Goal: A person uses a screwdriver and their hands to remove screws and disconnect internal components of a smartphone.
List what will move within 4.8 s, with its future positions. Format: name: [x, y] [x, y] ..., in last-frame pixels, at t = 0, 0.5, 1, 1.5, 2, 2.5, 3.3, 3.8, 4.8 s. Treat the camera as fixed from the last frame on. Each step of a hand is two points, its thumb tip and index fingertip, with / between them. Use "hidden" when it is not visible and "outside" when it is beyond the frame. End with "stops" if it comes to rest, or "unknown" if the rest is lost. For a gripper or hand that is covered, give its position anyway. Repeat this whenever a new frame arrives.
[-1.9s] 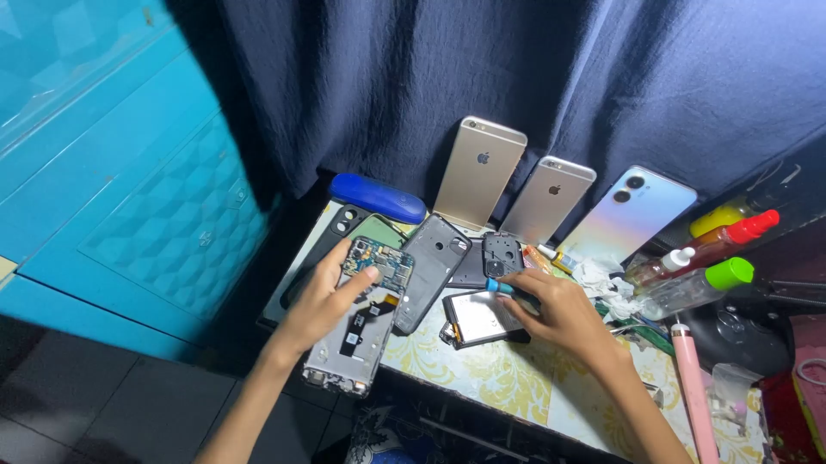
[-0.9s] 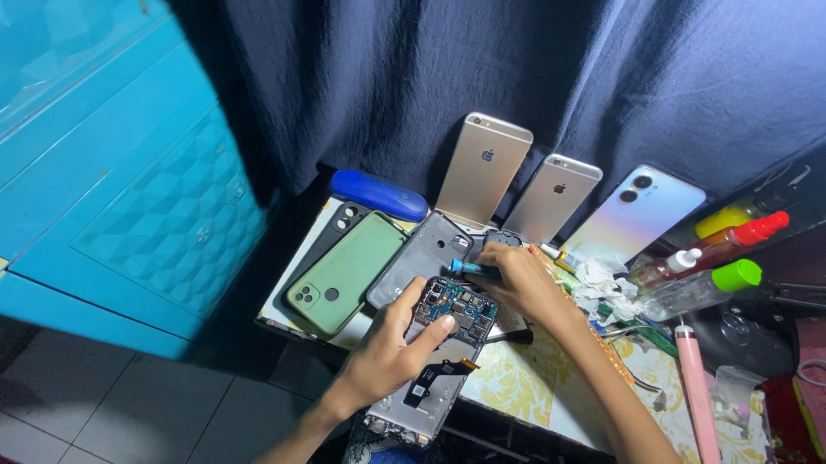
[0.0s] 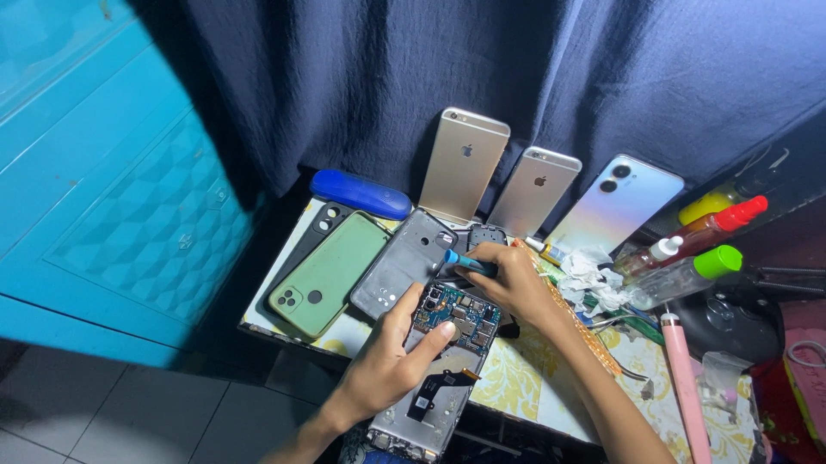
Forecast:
opened smartphone chassis: [435, 372] [436, 373] [433, 368] [427, 347] [435, 340] [440, 341] [449, 341] [456, 340] [461, 340]
blue screwdriver: [471, 264] [478, 257] [505, 249] [507, 255] [505, 273] [502, 271] [513, 274] [519, 274] [527, 273]
blue phone motherboard: [460, 314] [459, 314] [454, 310] [444, 291] [446, 284] [450, 284] [457, 283] [463, 283] [469, 287]
left hand: [448, 327]/[418, 284] [448, 326]/[417, 285] [443, 321]/[414, 282] [437, 300]/[406, 268] [447, 294]/[440, 282] [450, 294]/[442, 286] [458, 298]/[441, 281] [467, 300]/[449, 280] [473, 304]/[456, 287]
right hand: [466, 273]/[458, 269] [459, 268]/[458, 271] [475, 255]/[472, 254] [478, 265]/[477, 271] [471, 289]/[470, 280] [471, 285]/[470, 276] [482, 282]/[479, 271] [484, 282]/[485, 271] [491, 284]/[493, 273]

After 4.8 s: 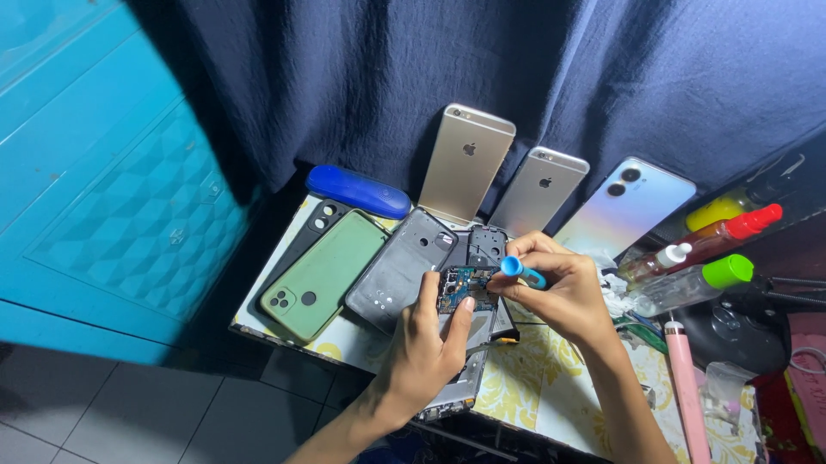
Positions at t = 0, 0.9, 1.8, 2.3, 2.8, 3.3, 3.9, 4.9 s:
blue screwdriver: [528, 276] [537, 257] [538, 255] [536, 255] [534, 255] [534, 259] [529, 270] [533, 269]
left hand: [471, 306]/[454, 288] [477, 296]/[459, 272] [472, 291]/[474, 270] [475, 292]/[464, 268] [472, 290]/[466, 272] [473, 292]/[468, 280] [475, 292]/[464, 278] [470, 285]/[466, 269]
right hand: [490, 286]/[493, 275] [496, 280]/[512, 267] [508, 272]/[512, 264] [499, 272]/[505, 265] [497, 275]/[503, 265] stops

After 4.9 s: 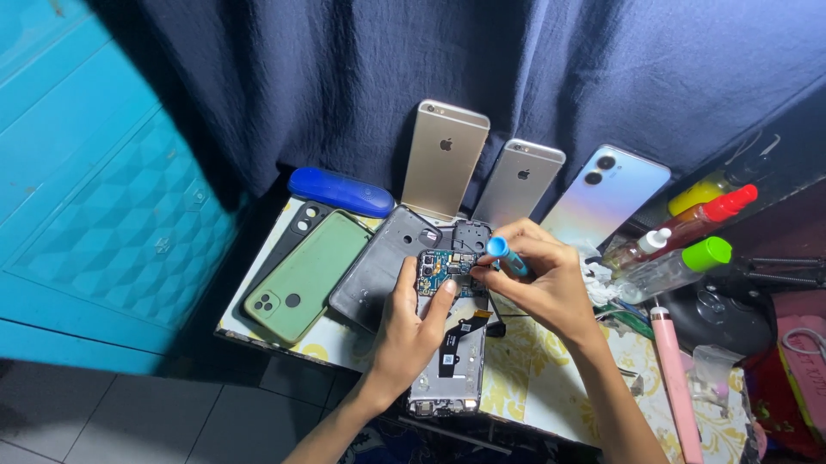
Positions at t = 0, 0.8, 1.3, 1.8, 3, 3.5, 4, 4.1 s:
opened smartphone chassis: [449, 334] [449, 330] [448, 331] [451, 328] [459, 330] [462, 328] [442, 351] [441, 353]
blue screwdriver: [512, 262] [488, 264] [500, 259] [493, 262] [503, 258] [521, 254] [516, 247] [509, 248]
blue phone motherboard: [452, 273] [450, 272] [448, 272] [451, 271] [458, 271] [462, 270] [443, 289] [442, 292]
left hand: [450, 280]/[447, 265] [451, 281]/[435, 255] [447, 285]/[408, 257] [452, 282]/[441, 276] [462, 288]/[433, 263] [464, 284]/[442, 269] [438, 306]/[394, 276] [435, 309]/[393, 277]
right hand: [476, 273]/[478, 261] [479, 268]/[477, 255] [478, 265]/[471, 258] [485, 266]/[478, 254] [496, 264]/[480, 255] [501, 259]/[489, 250] [486, 255]/[490, 256] [482, 256]/[487, 251]

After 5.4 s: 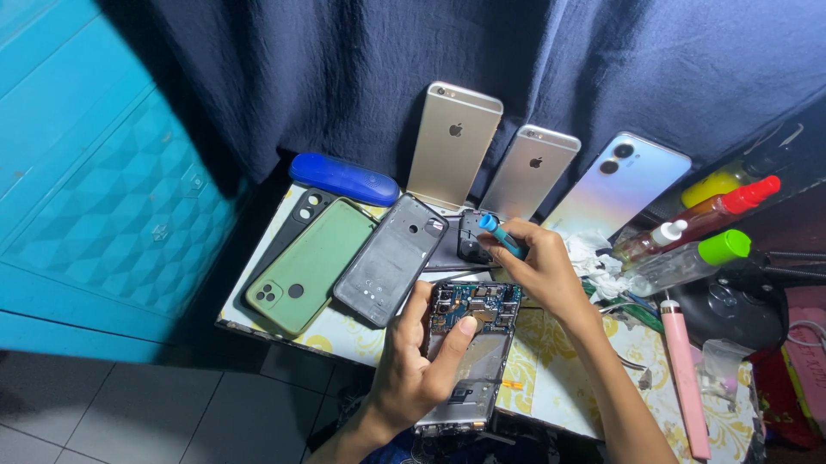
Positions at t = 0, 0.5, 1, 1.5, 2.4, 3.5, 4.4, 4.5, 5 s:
opened smartphone chassis: [465, 358] [379, 333] [372, 351] [388, 360] [408, 349] [435, 346] [455, 343] [455, 340] [454, 337]
blue screwdriver: [506, 240] [494, 241] [409, 243] [415, 234] [511, 343] [537, 351] stops
blue phone motherboard: [475, 307] [373, 269] [367, 287] [388, 298] [400, 287] [425, 285] [459, 283] [459, 279] [462, 271]
left hand: [468, 323]/[461, 302] [366, 284]/[325, 266] [359, 301]/[323, 279] [385, 312]/[343, 281] [398, 316]/[355, 281] [434, 311]/[380, 277] [478, 319]/[435, 267] [472, 317]/[448, 271] [455, 291]/[463, 240]
right hand: [485, 244]/[476, 240] [477, 247]/[472, 246] [402, 252]/[403, 243] [407, 248]/[408, 242] [510, 354]/[492, 326] [463, 332]/[465, 305] [494, 310]/[474, 271] [493, 307]/[474, 270] [487, 288]/[473, 272]

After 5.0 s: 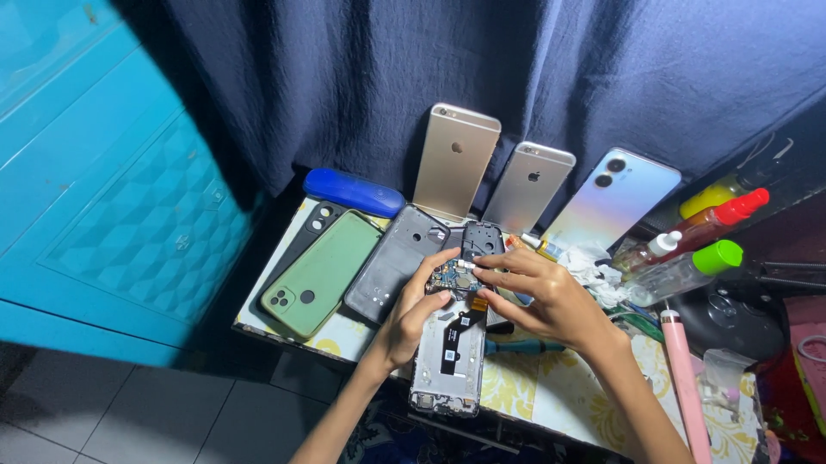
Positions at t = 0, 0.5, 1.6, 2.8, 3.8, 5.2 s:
blue phone motherboard: [458, 277] [458, 274] [446, 267] [443, 270] [454, 280] [489, 257]
left hand: [451, 295]/[461, 248] [437, 292]/[455, 249] [439, 285]/[443, 245] [455, 293]/[442, 243] [468, 308]/[448, 237] [477, 336]/[462, 265]
right hand: [482, 293]/[468, 278] [481, 286]/[465, 267] [463, 320]/[462, 300] [465, 315]/[461, 302] [483, 294]/[479, 273] [510, 284]/[526, 241]

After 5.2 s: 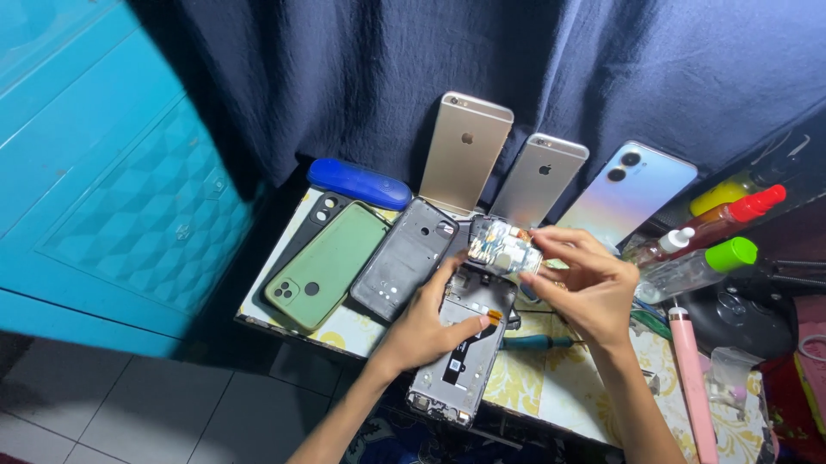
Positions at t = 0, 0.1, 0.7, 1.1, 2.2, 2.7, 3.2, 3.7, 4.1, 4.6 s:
opened smartphone chassis: [462, 345] [462, 355] [458, 356] [455, 347] [538, 352] [561, 374] [416, 381] [506, 288] [522, 236] [509, 247]
blue phone motherboard: [505, 249] [508, 234] [421, 240] stops
left hand: [487, 330]/[471, 259] [486, 339]/[481, 261] [490, 349]/[491, 267] [484, 320]/[479, 243] [569, 329]/[559, 252] [587, 348]/[601, 326] [429, 347]/[435, 339] [534, 257]/[537, 253] [558, 209]/[560, 205] [542, 216]/[544, 205]
right hand: [521, 278]/[539, 234] [521, 257]/[541, 221] [441, 253]/[434, 226] [441, 254]/[430, 241] [575, 340]/[579, 313] [599, 354]/[604, 345] [564, 401]/[558, 383] [589, 360]/[587, 346] [593, 315]/[587, 310] [546, 278]/[533, 256]

